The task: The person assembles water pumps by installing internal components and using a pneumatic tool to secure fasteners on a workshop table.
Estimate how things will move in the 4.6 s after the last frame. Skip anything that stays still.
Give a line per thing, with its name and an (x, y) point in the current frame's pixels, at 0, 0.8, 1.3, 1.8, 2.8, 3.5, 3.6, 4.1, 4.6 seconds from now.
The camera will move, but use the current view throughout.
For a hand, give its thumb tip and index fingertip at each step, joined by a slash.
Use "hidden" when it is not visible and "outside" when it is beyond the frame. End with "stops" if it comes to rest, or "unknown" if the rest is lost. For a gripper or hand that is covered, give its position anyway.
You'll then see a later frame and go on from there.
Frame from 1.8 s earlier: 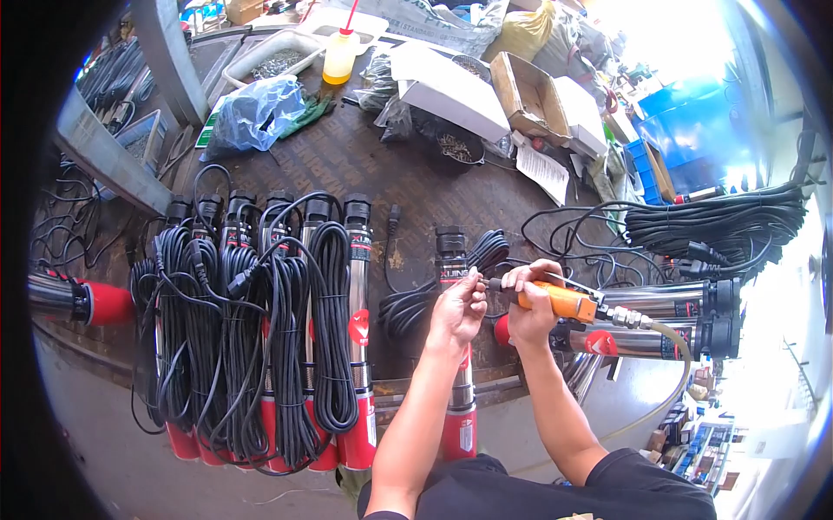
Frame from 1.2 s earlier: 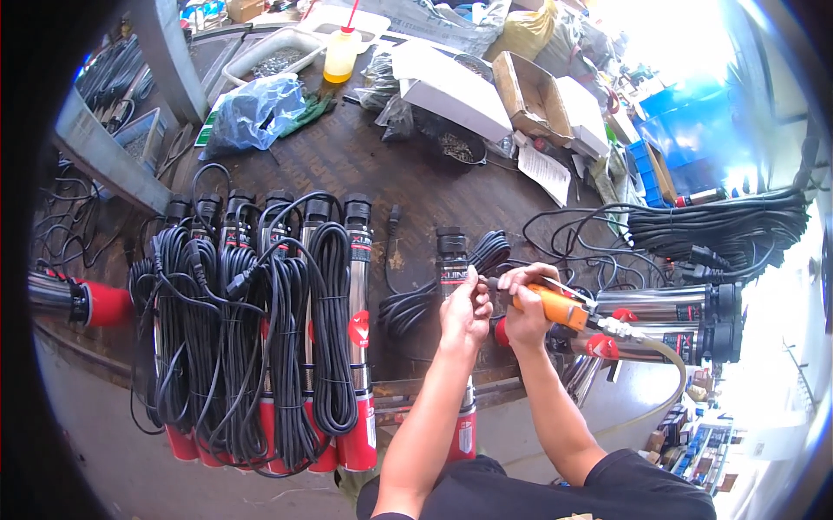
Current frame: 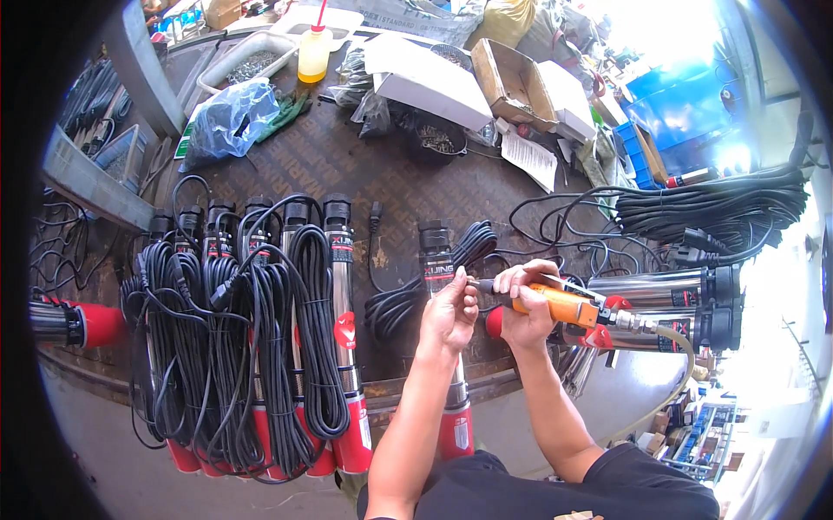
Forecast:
orange pneumatic screwdriver: (557, 304) (550, 311) (524, 268) (512, 249) (513, 287) (520, 283) (522, 285) (517, 280) (528, 292)
left hand: (456, 271)/(467, 279) (455, 268)/(467, 276) (447, 261)/(449, 262) (393, 225)/(390, 220) (432, 260)/(449, 238) (422, 262)/(439, 245) (424, 264)/(438, 249) (421, 252)/(424, 247) (434, 260)/(436, 248)
right hand: (524, 291)/(528, 268) (510, 295)/(518, 275) (488, 258)/(493, 240) (475, 241)/(480, 230) (486, 265)/(496, 256) (491, 265)/(502, 252) (493, 267)/(505, 254) (489, 264)/(499, 252) (504, 273)/(514, 262)

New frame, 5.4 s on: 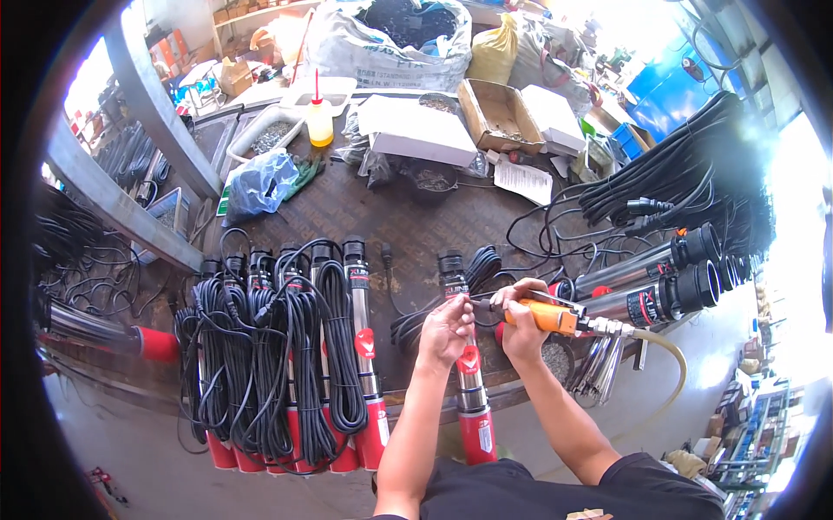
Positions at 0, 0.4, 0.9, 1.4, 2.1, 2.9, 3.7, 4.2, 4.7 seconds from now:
orange pneumatic screwdriver: (544, 316) (550, 310) (522, 291) (513, 274) (496, 252) (532, 381) (517, 373) stops
steel water pump with red base: (467, 360) (467, 360) (467, 360) (467, 360) (467, 360) (467, 360) (467, 360) (466, 367) (455, 372)
left hand: (457, 296)/(466, 297) (473, 297)/(480, 299) (468, 280)/(472, 283) (466, 282)/(467, 282) (495, 369)/(490, 370) unknown
right hand: (510, 303)/(518, 286) (520, 301)/(528, 280) (496, 284)/(501, 267) (490, 269)/(493, 256) (472, 255)/(476, 244) (507, 352)/(514, 324) (517, 351)/(496, 351) (475, 358)/(470, 361) (464, 367)/(462, 364)

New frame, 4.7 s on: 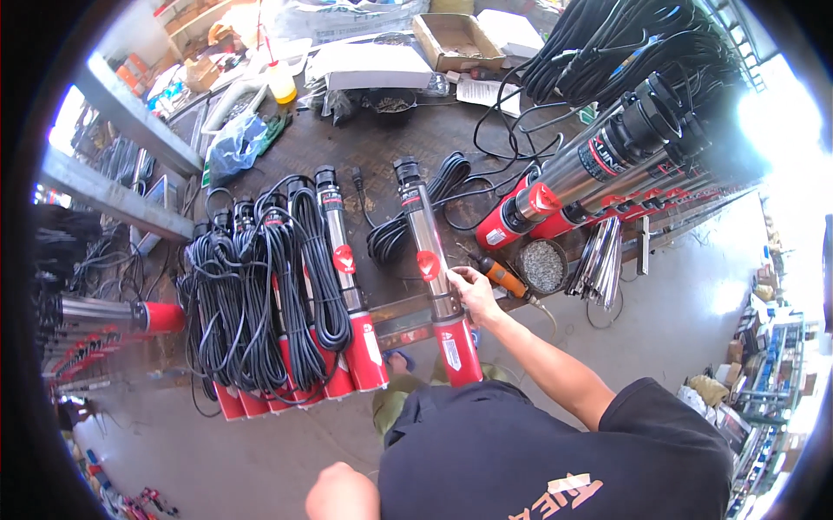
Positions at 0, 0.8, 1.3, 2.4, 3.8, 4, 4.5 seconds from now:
steel water pump with red base: (432, 273) (405, 284) (443, 295) (422, 292) (431, 292) (487, 286) (487, 286)
long metal cable guard strip: hidden hidden hidden hidden hidden (584, 283) (543, 327)
right hand: (449, 274)/(449, 273) (410, 236)/(403, 256) (463, 377)/(461, 363) (595, 253)/(597, 257) (605, 246)/(608, 253) (596, 275)/(583, 274) (542, 308)/(540, 285)

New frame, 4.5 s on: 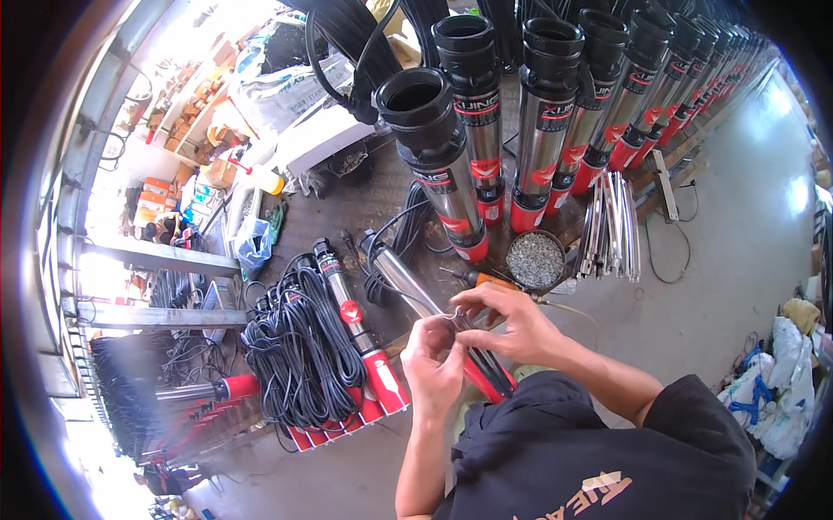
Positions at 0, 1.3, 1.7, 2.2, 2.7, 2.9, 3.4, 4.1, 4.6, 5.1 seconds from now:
long metal cable guard strip: (479, 348) (386, 166) (382, 229) (374, 236) (416, 278) (415, 276) (412, 279) (424, 295) (427, 298) (420, 294)
left hand: (464, 334)/(450, 321) (377, 246)/(383, 252) (386, 219)/(390, 220) (375, 212)/(384, 219) (375, 213)/(382, 219) (376, 213)/(382, 219) (372, 220)/(375, 221) (407, 266)/(390, 272) (406, 267)/(391, 272) (409, 265)/(383, 261)
right hand: (463, 334)/(462, 309) (376, 169)/(377, 180) (392, 262)/(402, 254) (390, 258)/(397, 248) (426, 302)/(432, 280) (419, 303)/(423, 278) (414, 301)/(412, 274) (548, 273)/(556, 250) (541, 260)/(544, 256) (386, 256)/(387, 251)

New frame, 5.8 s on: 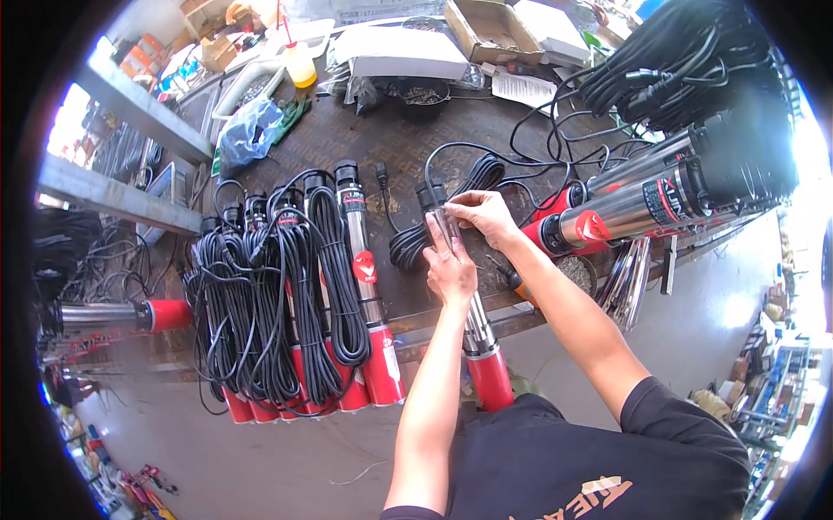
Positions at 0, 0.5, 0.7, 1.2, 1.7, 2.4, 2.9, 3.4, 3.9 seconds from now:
orange pneumatic screwdriver: (519, 286) (519, 286) (523, 289) (535, 287) (520, 236) (492, 179) (491, 178) (486, 179) (490, 190)
right hand: (448, 207)/(449, 204) (466, 234)/(464, 242) (524, 276)/(508, 284) (539, 276)/(520, 281) (478, 215)/(495, 176) (464, 177)/(470, 166) (460, 178)/(466, 170) (455, 177)/(459, 160) (463, 181)/(467, 162)

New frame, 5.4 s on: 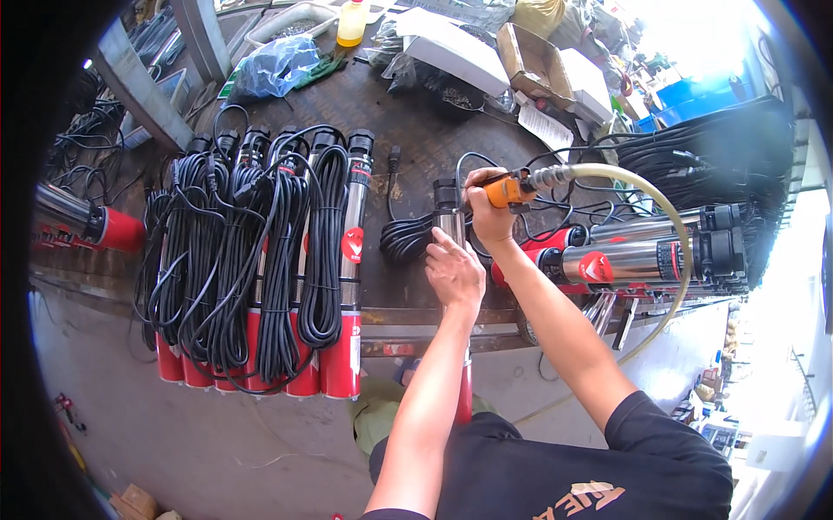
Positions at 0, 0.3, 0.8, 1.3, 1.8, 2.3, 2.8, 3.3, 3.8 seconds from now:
orange pneumatic screwdriver: (505, 191) (499, 185) (597, 366) (605, 425) (602, 418) (618, 414) (605, 411) (524, 370) (522, 345)
steel water pump with red base: (453, 292) (453, 293) (452, 309) (452, 309) (452, 309) (452, 309) (452, 309) (450, 310) (444, 308)
long metal cable guard strip: (453, 260) (451, 260) (448, 281) stops
left hand: (465, 246)/(432, 231) (464, 247)/(431, 229) (495, 276)/(490, 255) (533, 313)/(526, 313) (533, 313)/(527, 311) (525, 328)/(528, 330) (498, 373)/(505, 368) (450, 336)/(457, 338) (419, 352)/(426, 350)
right hand: (471, 187)/(475, 178) (465, 184)/(468, 178) (569, 336)/(590, 329) (600, 400)/(607, 398) (600, 395)/(605, 394) (612, 391)/(618, 388) (589, 401)/(597, 390) (501, 355)/(509, 352) (500, 333)/(510, 328)

